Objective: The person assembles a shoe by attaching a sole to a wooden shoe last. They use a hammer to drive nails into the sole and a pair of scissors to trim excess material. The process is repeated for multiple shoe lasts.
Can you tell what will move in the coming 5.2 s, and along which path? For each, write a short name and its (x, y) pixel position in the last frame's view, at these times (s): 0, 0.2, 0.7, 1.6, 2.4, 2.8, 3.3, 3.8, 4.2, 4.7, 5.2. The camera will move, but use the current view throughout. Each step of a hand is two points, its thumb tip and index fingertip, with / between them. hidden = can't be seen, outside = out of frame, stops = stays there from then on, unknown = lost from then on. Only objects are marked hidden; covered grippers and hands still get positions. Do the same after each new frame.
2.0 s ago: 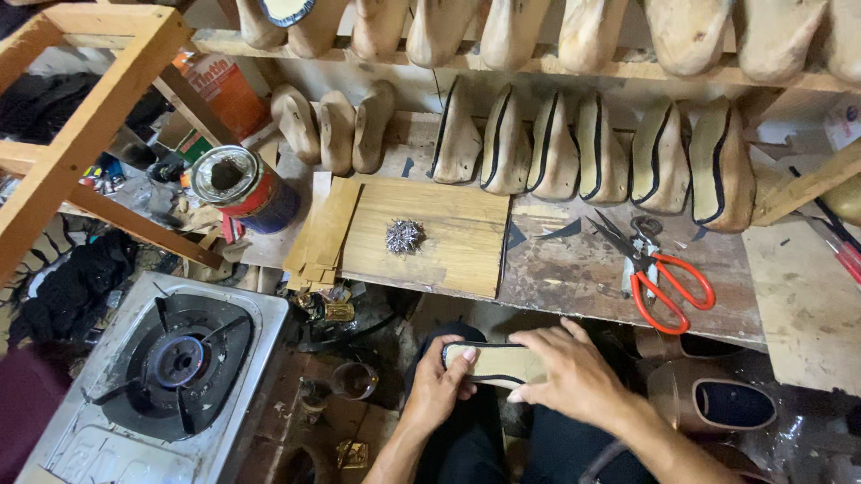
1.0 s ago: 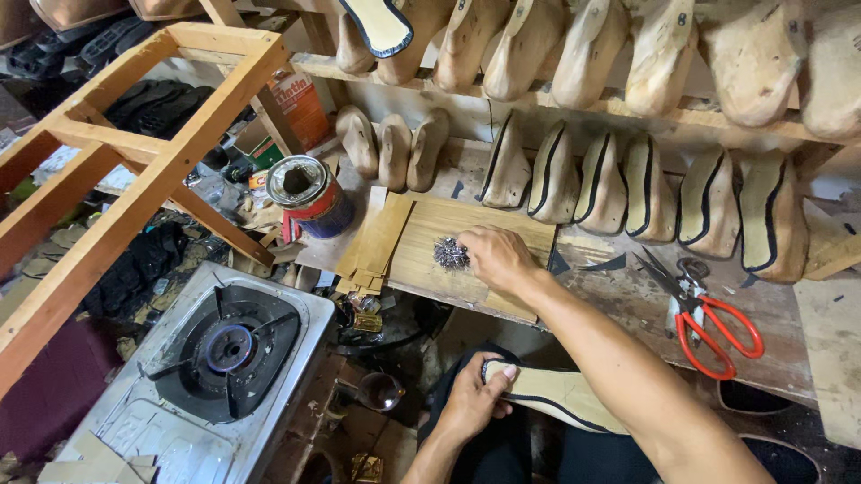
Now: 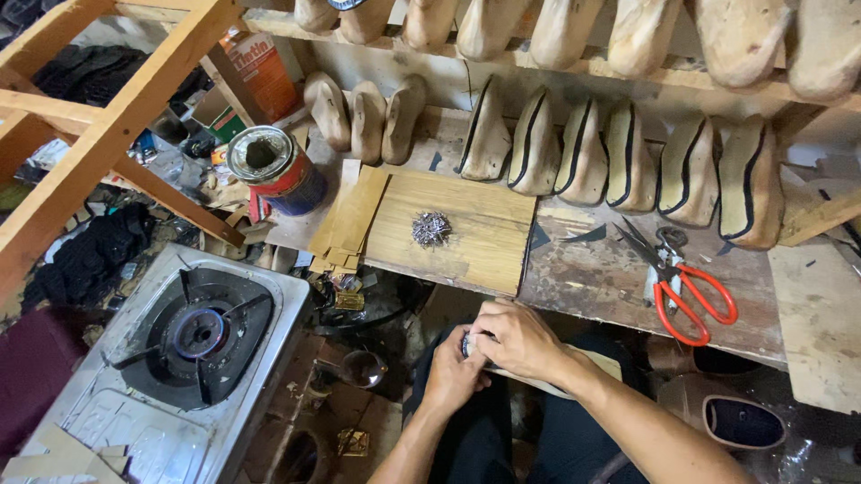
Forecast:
wooden shoe last with black-edged insole: (554, 374) (555, 374) (563, 368) (543, 368) (536, 362) (547, 367) (543, 366) (570, 359) (529, 415) (510, 409) (467, 380)
hammer with white-wrapped handle: hidden hidden hidden (601, 482) (554, 389) (514, 373) outside stops
left hand: (489, 345)/(484, 335) (487, 345)/(483, 333) (485, 345)/(480, 340) (494, 341)/(488, 338) (490, 344)/(486, 335) (485, 348)/(484, 336) (483, 347)/(480, 334) (503, 387)/(499, 359) (534, 400)/(542, 361) (500, 375)/(508, 351) (449, 352)/(456, 332)
right hand: (477, 338)/(480, 336) (477, 340)/(480, 337) (466, 350)/(473, 349) (596, 469)/(598, 438) (540, 417)/(543, 370) (509, 400)/(510, 379) outside (606, 366)/(612, 337) (540, 417)/(557, 357) (531, 388)/(515, 341) (454, 231)/(455, 222)

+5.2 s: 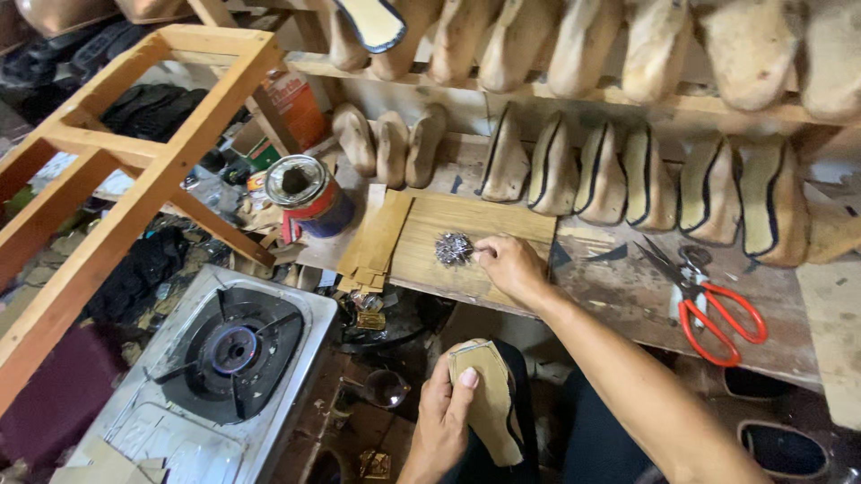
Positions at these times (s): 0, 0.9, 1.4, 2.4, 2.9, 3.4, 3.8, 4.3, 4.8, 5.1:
wooden shoe last with black-edged insole: (490, 401) (567, 444) (557, 444) (556, 445) (554, 444) (556, 446) (556, 448) (541, 472) (504, 438) (519, 433)
hammer with white-wrapped handle: outside outside outside outside (663, 473) (619, 438) outside outside outside hidden
red-handled scissors: (700, 298) (700, 298) (700, 298) (700, 298) (700, 298) (700, 298) (700, 298) (695, 300) (688, 392) (596, 465)
left hand: (471, 372)/(477, 352) (578, 388)/(570, 362) (572, 401)/(569, 379) (566, 400)/(566, 399) (571, 421)/(560, 387) (569, 422)/(558, 378) (592, 450)/(561, 379) (552, 443)/(553, 410) (481, 375)/(495, 363) (480, 353)/(499, 341)
right hand: (474, 252)/(475, 244) (603, 380)/(597, 380) (585, 401)/(583, 402) outside/(628, 469) (629, 475)/(628, 452) (610, 463)/(612, 437) outside (707, 341)/(720, 307) (657, 421)/(659, 388) outside/(593, 445)

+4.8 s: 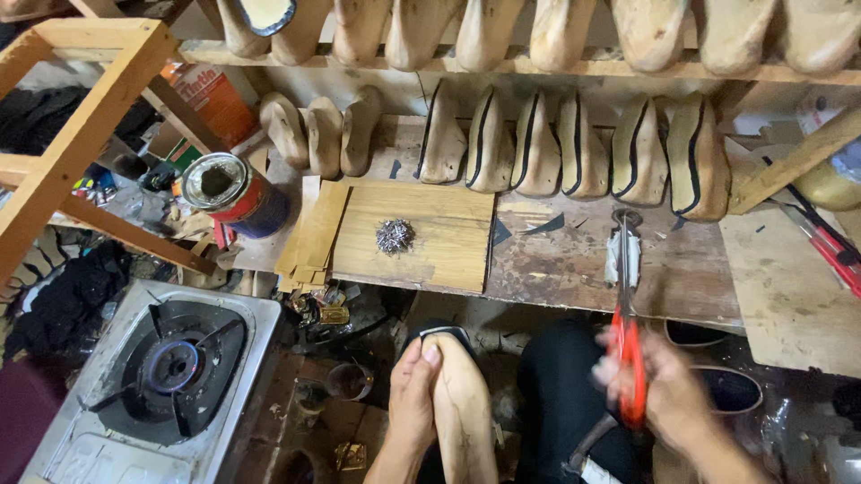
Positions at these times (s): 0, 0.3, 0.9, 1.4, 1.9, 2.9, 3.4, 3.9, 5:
wooden shoe last with black-edged insole: (461, 410) (473, 404) (473, 421) (483, 423) (479, 426) (364, 378) (362, 409) (373, 407) (471, 389)
red-handled scissors: (627, 343) (546, 423) (545, 433) (544, 418) (568, 390) (546, 427) (550, 442) (546, 440) (598, 399)
left hand: (435, 353)/(448, 340) (429, 331)/(447, 318) (430, 362)/(452, 345) (453, 369)/(469, 357) (467, 368)/(482, 348) (444, 404)/(437, 364) (446, 433)/(451, 389) (465, 457)/(475, 409) (398, 364)/(405, 345)
right hand: (606, 373)/(607, 342) (543, 447)/(548, 404) (545, 455)/(559, 432) (536, 435)/(546, 408) (537, 413)/(543, 391) (537, 448)/(550, 428) (550, 462)/(552, 436) (542, 459)/(550, 435) (568, 404)/(553, 398)

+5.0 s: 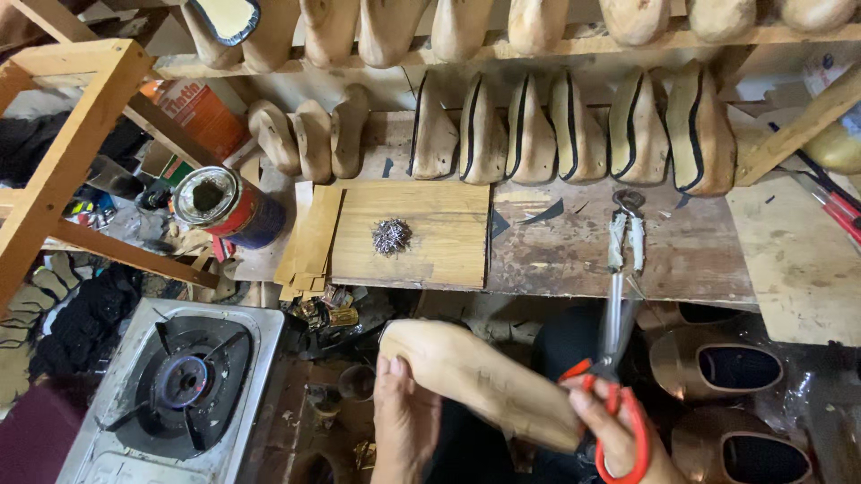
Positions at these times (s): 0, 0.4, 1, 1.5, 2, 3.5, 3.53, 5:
wooden shoe last with black-edged insole: (478, 382) (468, 427) (475, 442) (478, 414) (500, 396) (373, 134) (373, 133) (387, 130)
bare wooden shoe last: (348, 132) (348, 132) (348, 132) (348, 132) (348, 132) (348, 132) (348, 132) (365, 218)
red-handled scissors: (608, 383) (573, 406) (582, 414) (595, 245) stops
left hand: (401, 362)/(409, 342) (475, 383)/(483, 364) (492, 418)/(501, 402) (484, 367)/(492, 354) (494, 352)/(489, 315) (394, 176)/(361, 144) (395, 176)/(362, 145) (316, 273)/(315, 254)
right hand: (579, 390)/(563, 384) (562, 424)/(563, 385) (594, 432)/(611, 408) (595, 261)/(618, 241) (515, 365)/(517, 363) (668, 250)/(683, 250) (667, 251)/(683, 251) (662, 246)/(668, 251)

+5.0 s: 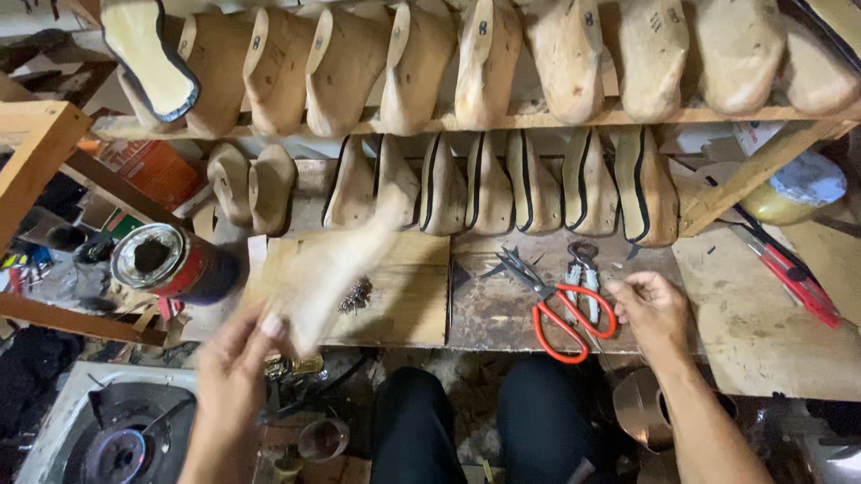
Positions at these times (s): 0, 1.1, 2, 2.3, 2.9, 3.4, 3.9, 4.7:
bare wooden shoe last: (323, 272) (480, 463) (480, 463) (480, 463) (476, 437) (462, 430) (487, 449) (484, 436)
tan insole with black edging: (831, 27) (831, 27) (831, 27) (831, 27) (831, 27) (831, 27) (831, 27) (604, 285)
left hand: (273, 325)/(273, 303) (487, 398)/(487, 345) (465, 377)/(464, 359) (451, 379)/(446, 391) (455, 431)/(464, 385) (428, 403)/(435, 388) (444, 445)/(455, 394) (458, 446)/(442, 392)
right hand: (615, 284)/(621, 288) (593, 364)/(495, 352) (521, 416)/(473, 364) (485, 440)/(475, 371) (529, 393)/(514, 373) (579, 401)/(564, 381) (571, 315)/(572, 290) (681, 381)/(702, 369)

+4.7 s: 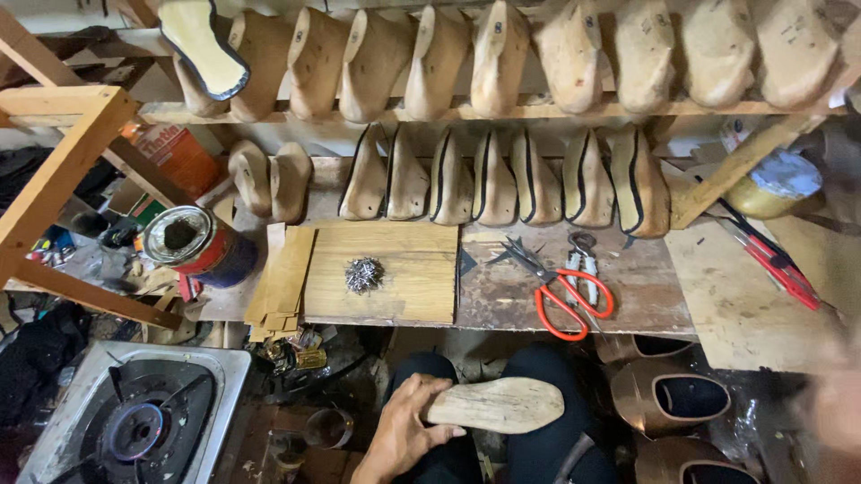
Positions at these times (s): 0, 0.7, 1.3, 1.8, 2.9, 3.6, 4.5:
bare wooden shoe last: (491, 405) (476, 399) (467, 396) (474, 404) (476, 394) (463, 392) (478, 390)
tan insole with black edging: (612, 248) (506, 386) (492, 386) (490, 396) (492, 397) (490, 387) (499, 385)
left hand: (461, 434)/(446, 382) (442, 412)/(428, 365) (440, 414)/(424, 361) (439, 393)/(435, 377) (431, 393)/(425, 376) (446, 381)/(437, 367) (446, 372)/(438, 360)
right hand: (670, 344)/(687, 329) (485, 405)/(481, 388) (464, 409)/(464, 390) (480, 413)/(478, 379) (530, 339)/(528, 312) (386, 272)/(388, 266) (429, 267)/(430, 267)

